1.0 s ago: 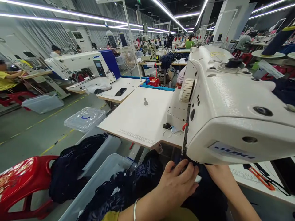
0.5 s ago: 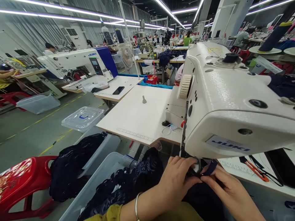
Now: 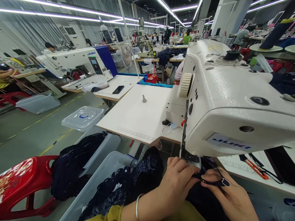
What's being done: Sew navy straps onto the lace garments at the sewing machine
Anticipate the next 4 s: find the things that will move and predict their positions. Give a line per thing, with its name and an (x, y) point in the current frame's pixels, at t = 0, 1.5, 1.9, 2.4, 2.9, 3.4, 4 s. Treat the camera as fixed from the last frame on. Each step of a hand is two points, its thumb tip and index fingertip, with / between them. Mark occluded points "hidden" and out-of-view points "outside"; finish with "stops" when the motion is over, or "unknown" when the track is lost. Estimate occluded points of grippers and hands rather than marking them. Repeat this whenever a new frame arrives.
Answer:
navy lace garment: (203, 200) (202, 187) (203, 188) (205, 189) (204, 189) (204, 187) (205, 187)
navy strap: (216, 182) (198, 161) (198, 159) (199, 159) hidden hidden hidden
left hand: (199, 176)/(199, 172) (188, 175)/(199, 171) (190, 176)/(199, 171) (191, 176)/(200, 169) (195, 173)/(196, 161) stops
right hand: (204, 181)/(202, 182) (203, 154)/(199, 155) (200, 152)/(198, 153) (199, 151)/(195, 148) (198, 145)/(193, 145) stops

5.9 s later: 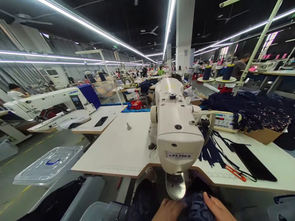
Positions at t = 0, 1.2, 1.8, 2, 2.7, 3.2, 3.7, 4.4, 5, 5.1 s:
navy lace garment: (196, 206) outside (186, 214) (188, 213) (192, 211) (192, 210) (191, 209) (187, 210) (192, 213) (192, 213)
left hand: (177, 215)/(178, 208) outside/(186, 204) (177, 199)/(185, 191) (176, 197)/(181, 186) (176, 192)/(179, 180) (176, 192)/(178, 180) (179, 193)/(178, 179) (179, 200)/(179, 183) (182, 204)/(179, 182) (182, 203)/(180, 182)
right hand: (200, 189)/(197, 203) (186, 214)/outside (182, 178)/(185, 181) (183, 173)/(186, 177) (184, 169)/(179, 168) (184, 171)/(179, 169) (183, 171)/(180, 172) (185, 174)/(185, 174) (184, 170)/(184, 170) (184, 170)/(185, 172)

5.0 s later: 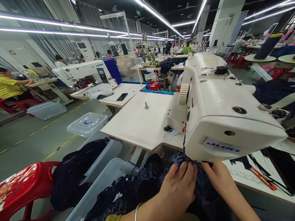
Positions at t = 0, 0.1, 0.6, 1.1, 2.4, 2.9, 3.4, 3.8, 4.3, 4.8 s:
navy lace garment: (203, 195) (203, 195) (205, 194) (204, 192) (212, 195) (200, 196) (201, 198) (190, 194) (184, 190) (181, 193)
navy strap: hidden hidden hidden hidden hidden hidden hidden (241, 160) (214, 171) (204, 166)
right hand: (201, 157)/(200, 157) (201, 157)/(201, 159) (202, 158)/(201, 162) (202, 159)/(202, 167) (224, 204)/(225, 202) (233, 150)/(235, 151) (235, 150)/(236, 155) (239, 142)/(240, 146) (220, 162)/(220, 166) (212, 158)/(208, 167)

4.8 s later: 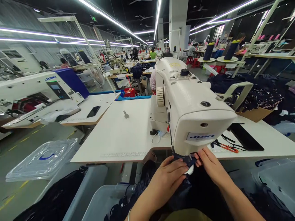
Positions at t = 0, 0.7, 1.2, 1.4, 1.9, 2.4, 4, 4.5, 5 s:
navy lace garment: (182, 193) (186, 196) (187, 195) (188, 193) (191, 193) (196, 188) (199, 185) (200, 184) (200, 183)
left hand: (184, 176)/(191, 170) (185, 174)/(191, 169) (188, 176)/(192, 169) (189, 177)/(193, 168) (192, 176)/(190, 165) (195, 173)/(189, 159) (196, 177)/(190, 161) (196, 174)/(189, 159) (196, 175)/(190, 159)
right hand: (198, 148)/(197, 156) (189, 154)/(186, 149) (191, 153)/(186, 148) (189, 153)/(186, 148) (189, 150)/(187, 150) (183, 149)/(185, 149) (184, 146)/(184, 148) (186, 146)/(184, 147) (182, 147)/(179, 142)

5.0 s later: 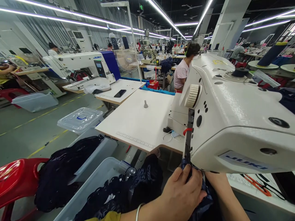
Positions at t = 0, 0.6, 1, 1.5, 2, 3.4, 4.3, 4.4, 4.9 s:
navy lace garment: (207, 204) (208, 202) (207, 205) (205, 216) (202, 206) (207, 190) (186, 199) (192, 204) (194, 207)
left hand: (205, 193)/(202, 173) (203, 192)/(200, 173) (205, 193)/(204, 173) (201, 211)/(192, 217) (194, 191)/(203, 180) (216, 214)/(200, 174) (176, 177)/(185, 167) (186, 185)/(195, 177) (188, 185)/(195, 179)
right hand: (196, 156)/(193, 150) (197, 155)/(193, 152) (208, 180)/(203, 177) (210, 195)/(205, 189) (205, 179)/(200, 173) (235, 186)/(235, 189) (210, 173)/(209, 170) (206, 170)/(207, 168) (207, 175)/(204, 170)

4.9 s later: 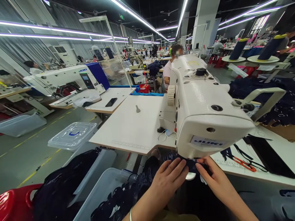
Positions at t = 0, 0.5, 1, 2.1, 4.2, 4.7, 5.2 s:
navy lace garment: (189, 195) (191, 196) (192, 195) (191, 192) (223, 196) (205, 196) (192, 209)
navy strap: hidden hidden hidden hidden (133, 171) (152, 157) (187, 176)
left hand: (181, 176)/(188, 170) (183, 176)/(189, 167) (183, 175)/(189, 167) (180, 176)/(186, 165) (127, 169)/(125, 171) (151, 156)/(150, 156) (184, 180)/(188, 183)
right hand: (197, 164)/(196, 160) (194, 161)/(194, 168) (195, 159)/(195, 168) (194, 161)/(191, 166) unknown

